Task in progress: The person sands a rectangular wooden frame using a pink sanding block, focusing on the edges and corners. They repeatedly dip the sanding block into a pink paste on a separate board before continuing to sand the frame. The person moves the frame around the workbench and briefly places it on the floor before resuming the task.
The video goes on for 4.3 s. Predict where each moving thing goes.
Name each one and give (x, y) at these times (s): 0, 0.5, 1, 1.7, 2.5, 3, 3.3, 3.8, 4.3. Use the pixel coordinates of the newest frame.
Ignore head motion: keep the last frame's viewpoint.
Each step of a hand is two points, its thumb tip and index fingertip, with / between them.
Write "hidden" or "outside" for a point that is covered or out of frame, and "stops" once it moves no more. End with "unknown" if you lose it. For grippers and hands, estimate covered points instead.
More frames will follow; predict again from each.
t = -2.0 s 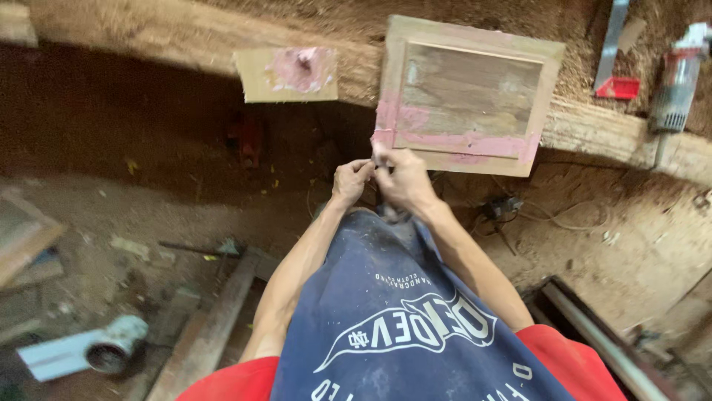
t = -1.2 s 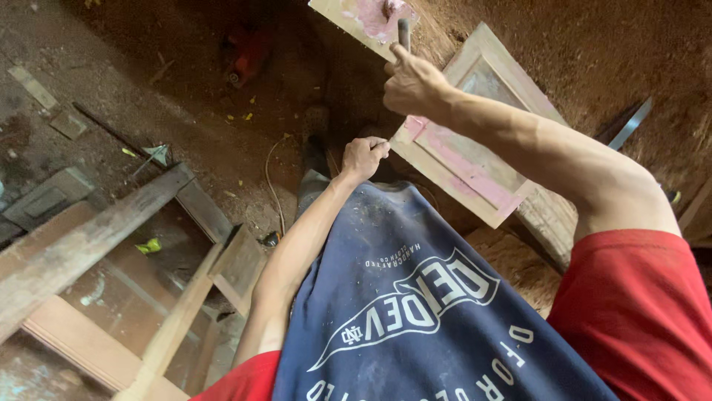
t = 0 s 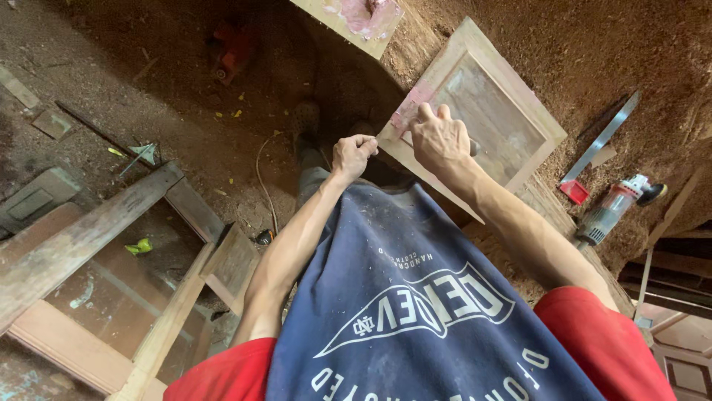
wooden panel with broad pink filler patches: (473, 117) (478, 111) (493, 123) (500, 135) (496, 132) (492, 129) (538, 169) (537, 290) outside
putty knife with pink-coated blade: (428, 123) (423, 117) (439, 141) (433, 143) (507, 216) (499, 226) (532, 207) hidden hidden
left hand: (374, 141)/(375, 144) (375, 140)/(376, 142) (372, 140)/(373, 139) (370, 141)/(369, 142) (364, 131)/(360, 130) (364, 126)/(361, 125) (371, 140)/(368, 137) (381, 131)/(380, 127) (327, 143)/(327, 136)
right hand: (421, 134)/(418, 126) (418, 132)/(422, 131) (437, 157)/(437, 142) (425, 153)/(427, 146) (494, 227)/(502, 215) (495, 237)/(502, 223) (543, 189)/(538, 189) (566, 92)/(569, 95) (550, 57)/(556, 55)

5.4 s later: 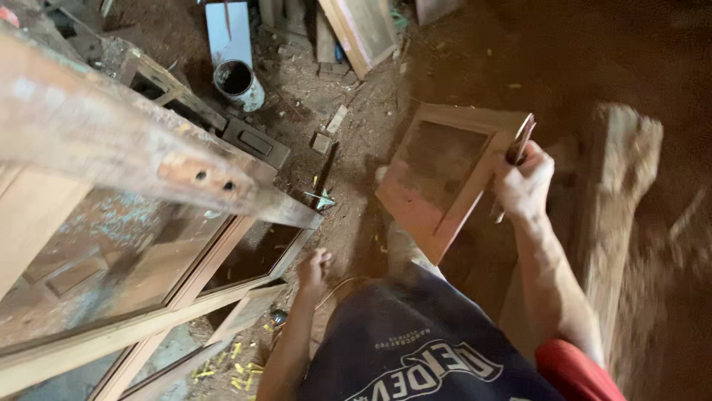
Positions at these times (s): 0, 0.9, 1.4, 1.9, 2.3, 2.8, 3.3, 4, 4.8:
wooden panel with broad pink filler patches: (447, 176) (310, 141) (296, 156) (290, 163) stops
wooden panel with a small notch: (247, 312) (247, 312) (247, 312) (247, 312) (247, 312) (247, 312) (242, 320) (276, 323) outside
putty knife with pink-coated blade: (518, 147) (304, 113) (277, 139) (304, 151) (387, 137) (348, 265) (260, 310) (264, 334) outside
left hand: (320, 250)/(325, 249) (220, 164)/(207, 181) (209, 168)/(193, 179) (227, 171)/(211, 179) (238, 188)/(220, 196) (371, 349)/(365, 345) (416, 395)/(423, 399) (380, 338)/(390, 337) outside
right hand: (503, 156)/(502, 162) (301, 117)/(310, 118) (274, 141)/(281, 141) (304, 159)/(310, 157) (382, 149)/(387, 152) (349, 277)/(351, 274) (260, 320)/(265, 312) (268, 335)/(267, 326) outside

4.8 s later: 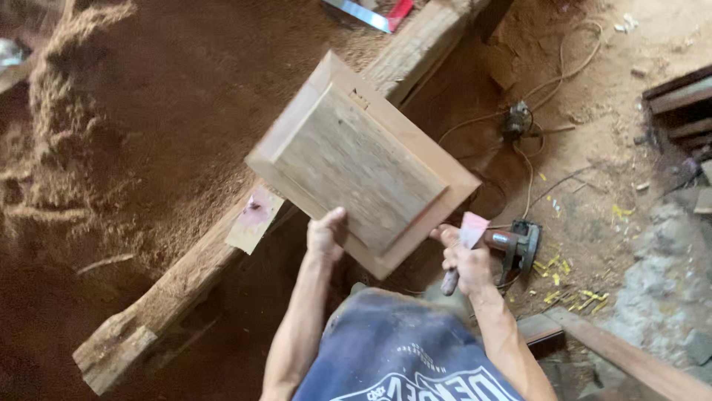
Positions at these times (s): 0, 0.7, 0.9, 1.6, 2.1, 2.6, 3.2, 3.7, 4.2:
wooden panel with a small notch: (362, 165) (335, 101) (341, 104) (348, 108) (337, 108) stops
putty knife with pink-coated blade: (467, 241) (493, 137) (492, 110) (408, 80) (302, 170) (275, 187) (282, 203) (278, 189) (284, 194)
small mixing board with pink paste: (254, 218) (254, 218) (254, 218) (254, 218) (269, 206) stops
left hand: (341, 211)/(340, 202) (315, 113)/(313, 110) (319, 101)/(302, 85) (286, 221)/(285, 233) (270, 225)/(262, 232) (271, 216)/(266, 232) stops
right hand: (449, 237)/(445, 233) (474, 144)/(475, 143) (474, 118)/(476, 116) (393, 90)/(396, 80) (310, 174)/(299, 163) (283, 191)/(277, 191) (295, 210)/(281, 208) (291, 186)/(285, 191) (291, 197)/(290, 198)

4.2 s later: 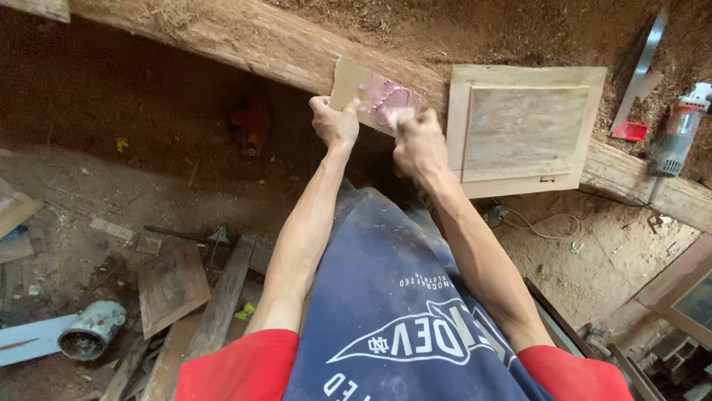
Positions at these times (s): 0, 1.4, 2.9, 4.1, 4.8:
putty knife with pink-coated blade: (402, 120) (383, 106) (549, 205) (562, 191) (544, 204)
small mixing board with pink paste: (377, 98) (378, 94) (360, 88) stops
left hand: (355, 100)/(330, 101) (355, 98)/(330, 98) (477, 172)/(493, 113) stops
right hand: (403, 135)/(398, 130) (387, 134)/(380, 121) (543, 218)/(548, 207) (552, 205)/(562, 193) (540, 214)/(542, 208)

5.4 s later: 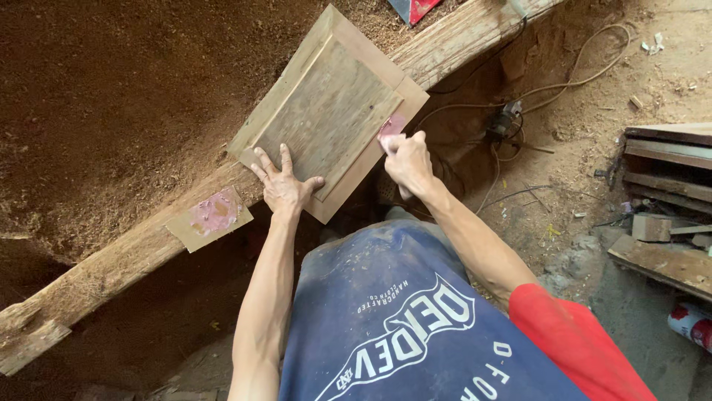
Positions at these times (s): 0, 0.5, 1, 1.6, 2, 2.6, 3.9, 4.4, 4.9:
wooden panel with a small notch: (328, 113) (322, 117) (313, 127) (313, 129) (315, 128) (324, 116) (333, 114) stops
putty knife with pink-coated blade: (393, 147) (403, 135) (393, 134) (390, 133) (392, 134) (406, 123) (401, 128) (397, 129) (413, 135)
right hand: (394, 154)/(386, 148) (408, 155)/(403, 142) (400, 146)/(391, 136) (398, 147)/(391, 137) (401, 147)/(394, 141) (409, 133)/(406, 132) (413, 146)/(401, 137) (406, 145)/(396, 135) (420, 148)/(410, 139)

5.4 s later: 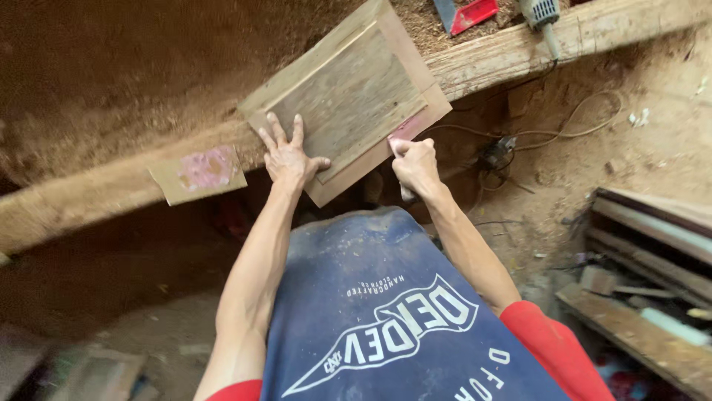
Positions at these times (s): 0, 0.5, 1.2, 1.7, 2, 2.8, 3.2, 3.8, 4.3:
wooden panel with a small notch: (346, 98) (334, 108) (336, 106) (338, 107) (339, 107) (347, 102) stops
putty knife with pink-coated blade: (400, 150) (391, 136) (350, 158) (352, 160) (400, 117) (404, 159) (412, 137) (418, 133) (415, 139)
left hand: (330, 166)/(298, 115) (329, 165)/(296, 112) (321, 146)/(298, 111) (315, 152)/(299, 118) (306, 162)/(292, 124) (301, 174)/(288, 128) stops
right hand: (402, 159)/(394, 149) (399, 146)/(390, 138) (356, 173)/(350, 161) (354, 172)/(348, 162) (398, 107)/(393, 115) (403, 173)/(406, 159) (416, 153)/(415, 137) (422, 150)/(421, 135) (420, 158)/(417, 147)

